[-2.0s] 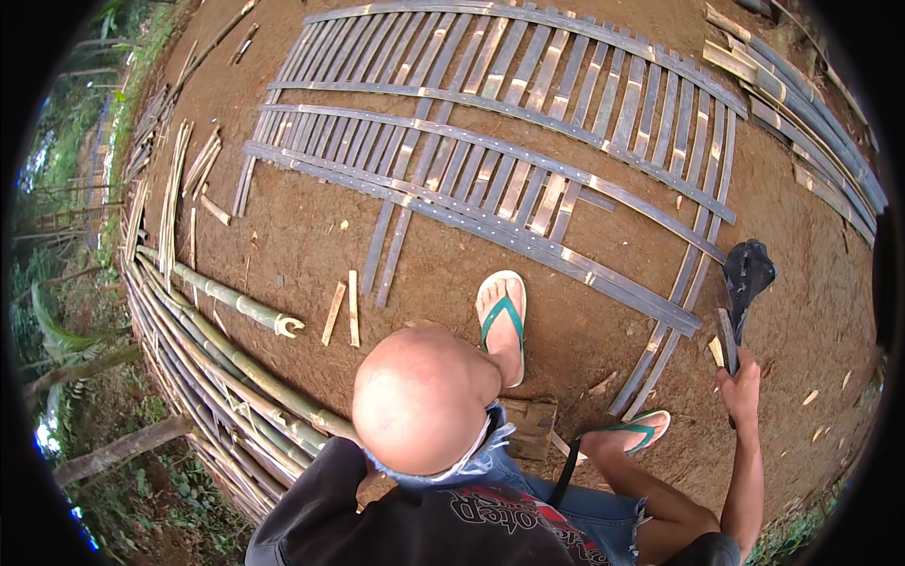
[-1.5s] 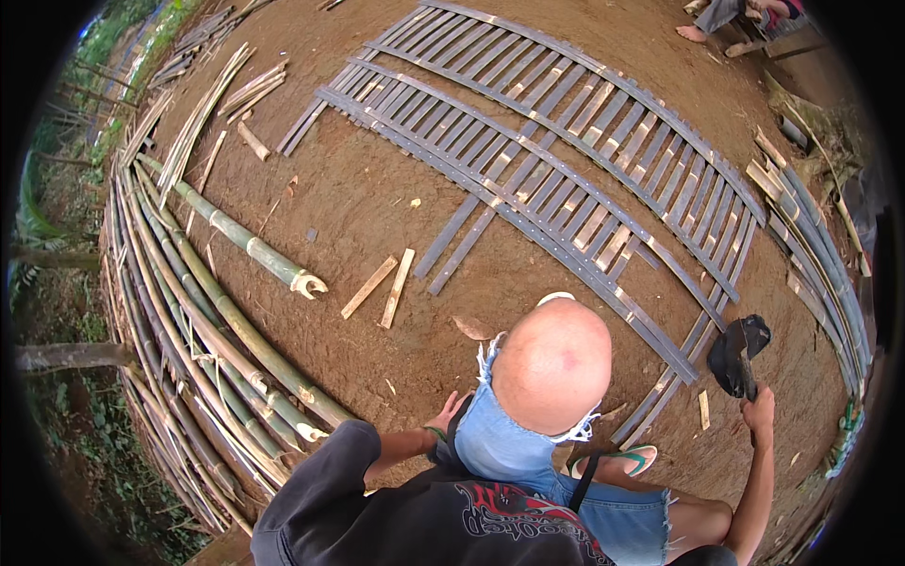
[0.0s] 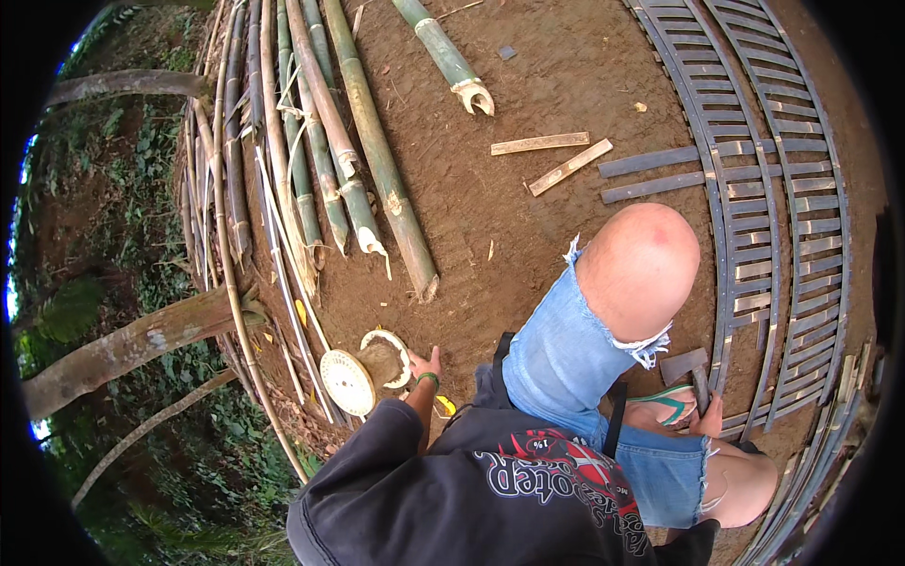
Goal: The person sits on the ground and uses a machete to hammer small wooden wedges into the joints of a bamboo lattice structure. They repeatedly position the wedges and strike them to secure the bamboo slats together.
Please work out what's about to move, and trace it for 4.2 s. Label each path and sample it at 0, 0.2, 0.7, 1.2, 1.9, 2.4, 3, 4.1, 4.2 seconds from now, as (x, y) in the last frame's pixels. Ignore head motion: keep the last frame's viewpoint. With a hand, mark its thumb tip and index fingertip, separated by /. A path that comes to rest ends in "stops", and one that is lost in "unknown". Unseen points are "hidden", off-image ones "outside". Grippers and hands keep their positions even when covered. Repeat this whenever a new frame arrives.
hatchet with wooden handle: (697, 379) (697, 383) (687, 381) (665, 470) (645, 496) stops
short bamboo slat with pale node: (570, 167) (570, 167) (573, 147) (631, 119) (746, 392) (731, 370) (734, 345) (745, 327) (747, 325)
short dark bamboo slat: (540, 143) (540, 143) (535, 143) (619, 122) (728, 389) (718, 339) (690, 316) (696, 326) (696, 326)
left hand: (441, 346)/(403, 347) (464, 290)/(430, 279) (551, 156)/(545, 132) (616, 113)/(614, 100) (736, 373)/(735, 370) (718, 322)/(717, 310) (683, 305)/(692, 281) (720, 326)/(720, 316) (717, 325)/(718, 315)
right hand: (696, 410)/(713, 387) (694, 412)/(712, 392) (679, 413)/(699, 401) (646, 464)/(644, 477) (721, 390)/(727, 383) (712, 366)/(715, 358) (727, 337)/(729, 331) stops

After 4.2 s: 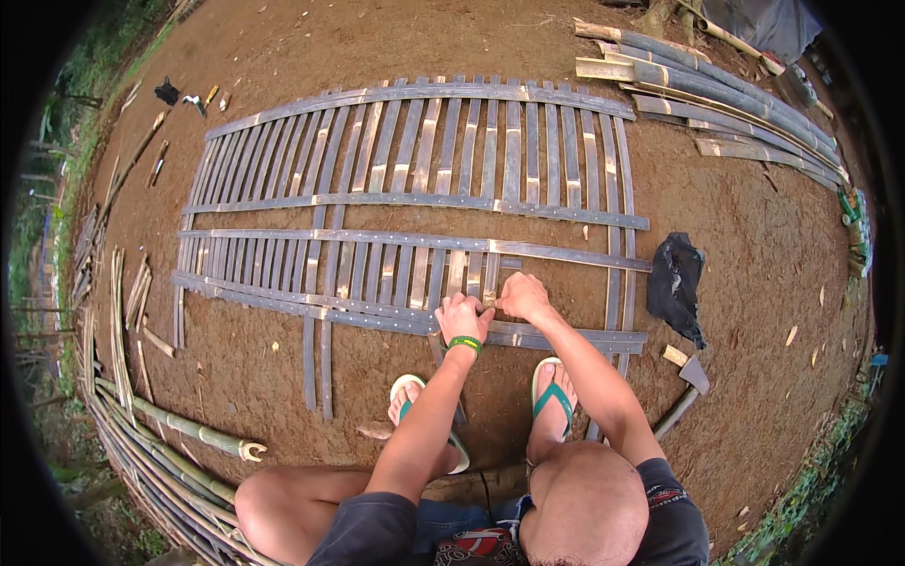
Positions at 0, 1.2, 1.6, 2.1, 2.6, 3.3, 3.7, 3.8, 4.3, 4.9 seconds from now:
right hand: (503, 299)/(506, 293) (498, 273)/(499, 240) (497, 274)/(499, 237) (498, 273)/(499, 240) (502, 266)/(498, 240) (499, 270)/(499, 242) (498, 275)/(498, 244) (498, 276)/(497, 243) stops

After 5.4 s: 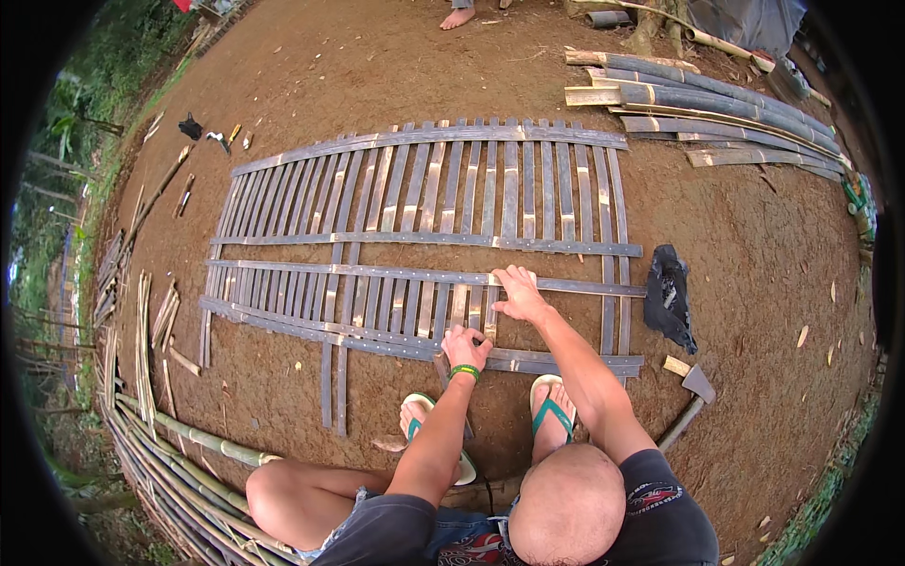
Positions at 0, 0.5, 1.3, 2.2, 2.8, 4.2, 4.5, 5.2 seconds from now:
short bamboo slat with pale node: (491, 313) (491, 315) (489, 317) (479, 314) (479, 314) (479, 314) (479, 314) (528, 314)
left hand: (488, 342)/(482, 341) (467, 343)/(459, 334) (421, 345)/(406, 339) (410, 365)/(379, 358) (415, 335)/(395, 327) (435, 361)/(419, 357) (499, 374)/(498, 342) (505, 374)/(501, 346)
right hand: (496, 308)/(494, 272) (498, 310)/(497, 274) (493, 307)/(493, 269) (508, 376)/(510, 351) (504, 377)/(506, 349) (505, 376)/(509, 349) (506, 374)/(509, 349) (518, 313)/(538, 306)

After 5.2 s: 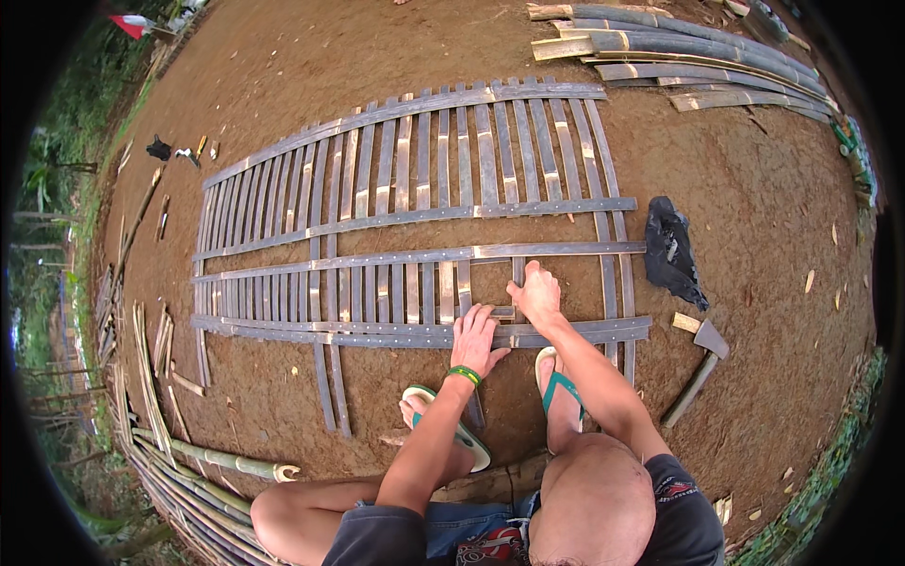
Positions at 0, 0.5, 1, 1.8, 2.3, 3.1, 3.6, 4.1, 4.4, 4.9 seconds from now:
short bamboo slat with pale node: (519, 287) (528, 289) (491, 289) (481, 288) stops
thin grey bamboo spacer strip: (491, 260) (491, 260) (491, 260) hidden hidden (501, 261) (516, 265) (483, 270) (499, 267) (499, 267)
right hand: (511, 285)/(531, 274) (522, 285)/(538, 276) (485, 286)/(504, 278) (483, 286)/(498, 274) (494, 278)/(492, 244) (519, 264)/(507, 243) (540, 268)/(528, 239) (499, 276)/(491, 242) (512, 274)/(513, 256) (519, 268)/(514, 256)

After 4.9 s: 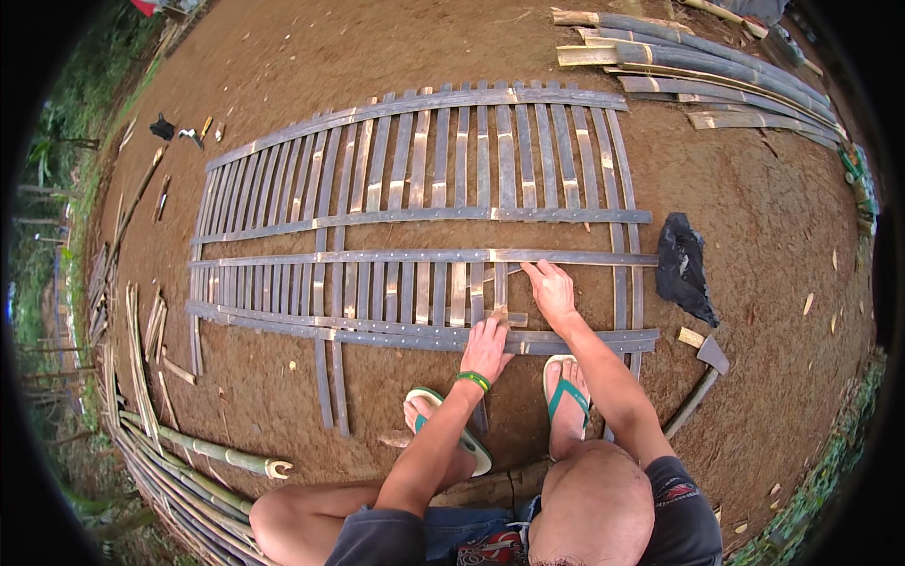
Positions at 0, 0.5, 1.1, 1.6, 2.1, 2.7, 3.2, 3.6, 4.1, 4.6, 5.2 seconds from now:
short dark bamboo slat: (479, 406) (479, 406) (479, 406) (479, 406) (479, 406) (479, 406) (479, 406) (479, 406) (479, 406) (479, 406) (468, 373)
left hand: (508, 355)/(506, 326) (507, 356)/(504, 328) (501, 359)/(504, 329) (500, 358)/(503, 329) (496, 357)/(501, 327) (498, 356)/(502, 326) (490, 359)/(460, 338) (492, 357)/(489, 323) unknown
right hand: (531, 274)/(526, 261) (521, 272)/(531, 272) (505, 294)/(499, 247) (506, 297)/(502, 248) (503, 298)/(499, 249) (503, 297)/(498, 248) (504, 296)/(504, 247) (503, 296)/(503, 248) (505, 296)/(500, 249) (503, 297)/(498, 245) (607, 332)/(612, 319)

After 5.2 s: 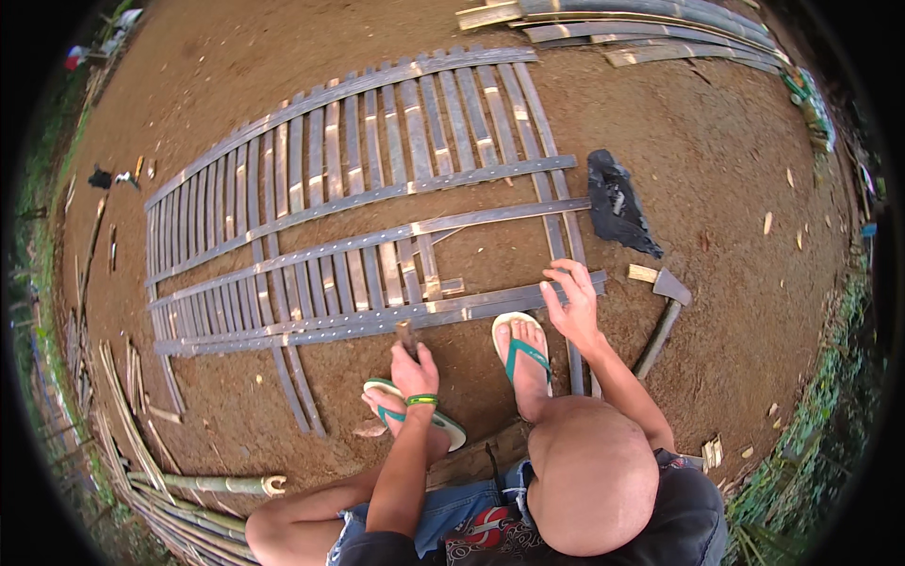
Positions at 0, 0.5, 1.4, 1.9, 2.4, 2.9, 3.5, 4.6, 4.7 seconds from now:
hatchet with wooden handle: (667, 316) (667, 316) (667, 316) (666, 314) (668, 315) (663, 312) (466, 237) (452, 225) (453, 227)
short dark bamboo slat: (410, 350) (317, 352) (325, 369) stops
left hand: (419, 344)/(401, 342) (307, 331)/(282, 337) (552, 301)/(557, 282) (417, 235)/(412, 231) (415, 231)/(412, 226) (418, 232)/(416, 227) (424, 233)/(420, 227) stops
right hand: (545, 283)/(548, 269) (611, 201)/(611, 201) (562, 291)/(561, 291) (650, 326)/(674, 315) (660, 324)/(680, 320) (648, 315)/(653, 305) (465, 257)/(469, 230) (452, 241)/(461, 219) (448, 243)/(455, 218)

